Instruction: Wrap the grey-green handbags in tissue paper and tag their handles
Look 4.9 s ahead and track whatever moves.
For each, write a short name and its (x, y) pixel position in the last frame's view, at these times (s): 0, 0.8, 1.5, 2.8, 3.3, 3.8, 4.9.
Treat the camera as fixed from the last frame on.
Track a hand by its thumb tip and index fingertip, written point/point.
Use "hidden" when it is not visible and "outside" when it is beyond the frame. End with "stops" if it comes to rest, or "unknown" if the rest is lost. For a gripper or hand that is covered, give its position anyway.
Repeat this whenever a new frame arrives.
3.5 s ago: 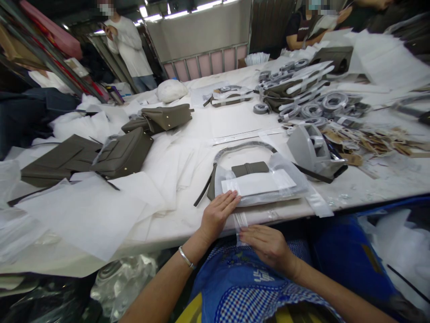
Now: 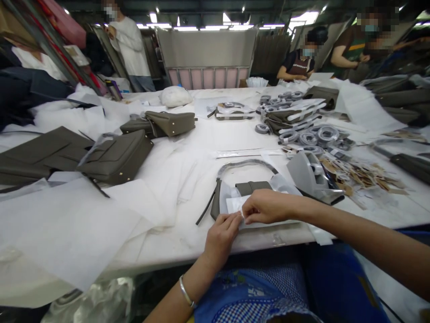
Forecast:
grey-green handbag wrapped in tissue: (254, 197) (247, 204) (252, 202) (251, 194) (253, 190) (255, 186) (261, 204)
left hand: (238, 226)/(244, 215) (237, 227)/(241, 219) (237, 226)/(240, 221) (204, 179)/(201, 166) unknown
right hand: (247, 219)/(248, 221) (237, 215)/(239, 213) (235, 201)/(223, 179) (297, 181)/(304, 159) (353, 157)/(344, 155) (320, 143)/(323, 144) (263, 161)/(258, 148)

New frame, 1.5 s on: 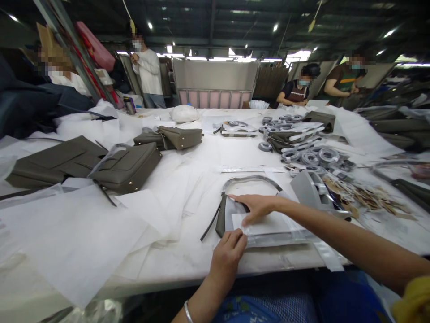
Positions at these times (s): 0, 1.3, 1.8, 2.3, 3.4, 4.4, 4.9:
grey-green handbag wrapped in tissue: (259, 218) (259, 209) (261, 206) (263, 202) (272, 218) (274, 199) (268, 191)
coiled strap in plastic wrap: hidden hidden hidden hidden (263, 176) (255, 169) (251, 171)
left hand: (244, 244)/(247, 238) (215, 192)/(211, 180) unknown
right hand: (242, 216)/(229, 193) (303, 199)/(309, 178) (356, 178)/(346, 176) (322, 163)/(325, 164) (272, 177)/(266, 165) (311, 168)/(307, 166) unknown

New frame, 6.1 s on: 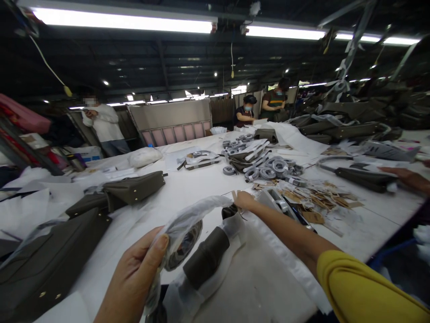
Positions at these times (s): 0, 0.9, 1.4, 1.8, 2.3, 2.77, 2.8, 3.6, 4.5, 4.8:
grey-green handbag wrapped in tissue: (205, 265) outside outside (204, 320) outside outside outside (236, 288) (238, 271) outside
coiled strap in plastic wrap: (183, 244) (182, 262) (182, 289) (192, 260) (193, 267) (175, 284) (174, 284) (188, 280) (199, 293) (175, 313)
cardboard strip: (235, 196) (228, 272) (183, 264) (186, 253) (192, 260) (195, 287) (194, 287) (198, 286) (198, 282) (194, 286)
left hand: (170, 235)/(175, 245) (174, 244)/(175, 267) (188, 276)/(193, 282) (186, 275)/(194, 243) (189, 268)/(158, 216) (187, 281)/(161, 221) (187, 282)/(164, 223) (192, 305)/(200, 273) (184, 311)/(191, 260) (189, 310)/(190, 264)
right hand: (233, 201)/(235, 197) (230, 273)/(229, 283) (186, 292)/(189, 285) (211, 287)/(199, 266) (204, 284)/(190, 278) (226, 274)/(203, 270) (227, 278)/(205, 272) (211, 279)/(196, 283) (205, 287)/(195, 298) (202, 299)/(193, 293)

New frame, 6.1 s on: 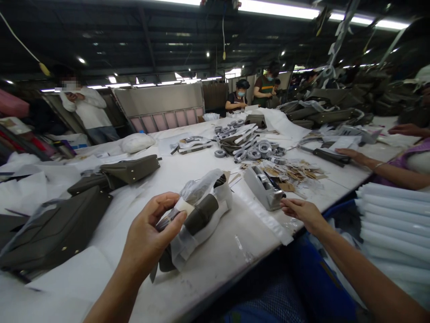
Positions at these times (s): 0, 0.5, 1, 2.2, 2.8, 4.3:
grey-green handbag wrapped in tissue: (198, 222) (199, 222) (195, 232) (196, 231) (195, 235) (207, 212)
coiled strap in plastic wrap: (179, 206) (186, 203) (188, 207) (182, 205) (185, 207) (195, 202)
cardboard strip: (184, 207) (193, 203) (194, 207) (187, 213) (190, 216) (190, 196)
piece of clear tape: (279, 203) (223, 217) (191, 213) hidden hidden hidden
left hand: (187, 210)/(177, 199) (188, 211)/(181, 196) (189, 219)/(185, 203) (194, 219)/(185, 206) (198, 219)/(188, 205) (201, 212)/(205, 198)
right hand: (280, 198)/(281, 201) (230, 214)/(227, 216) (194, 214)/(195, 225) (206, 219)/(191, 215) (198, 215)/(190, 216) (281, 159)/(281, 161)

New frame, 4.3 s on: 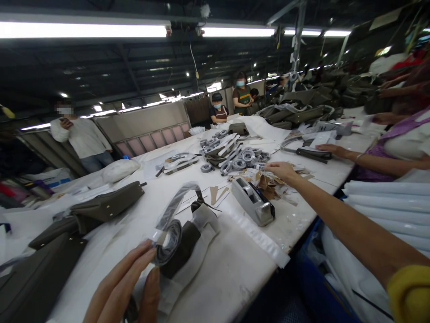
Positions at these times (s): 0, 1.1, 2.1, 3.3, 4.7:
grey-green handbag wrapped in tissue: (183, 253) (159, 282) stops
brown hang tag with string: (267, 182) (244, 260) (278, 244) (241, 259) (240, 254)
left hand: (157, 272)/(155, 255) (236, 203)/(238, 200) (221, 192)/(223, 194) (206, 229)/(213, 225) (241, 256)/(238, 242)
right hand: (263, 168)/(264, 170) (243, 198)/(235, 190) (259, 213)/(259, 214) (221, 228)/(220, 228) (243, 224)/(242, 229)

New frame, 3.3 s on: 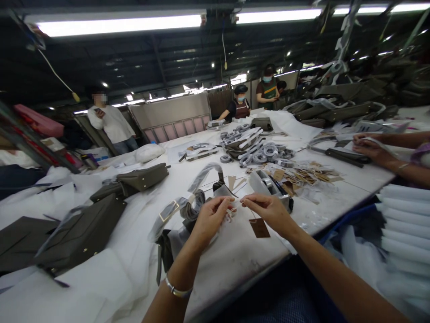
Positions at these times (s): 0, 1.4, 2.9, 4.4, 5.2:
brown hang tag with string: (259, 228) (257, 227) (241, 222) (241, 245) (217, 276)
left hand: (231, 199)/(235, 200) (258, 228)/(255, 219) (237, 209)/(236, 202) (219, 208)/(228, 215) (165, 236)/(177, 236)
right hand: (244, 202)/(241, 203) (263, 202)/(262, 207) (262, 209)/(260, 207) (242, 239)/(238, 233) (200, 248)/(199, 255)

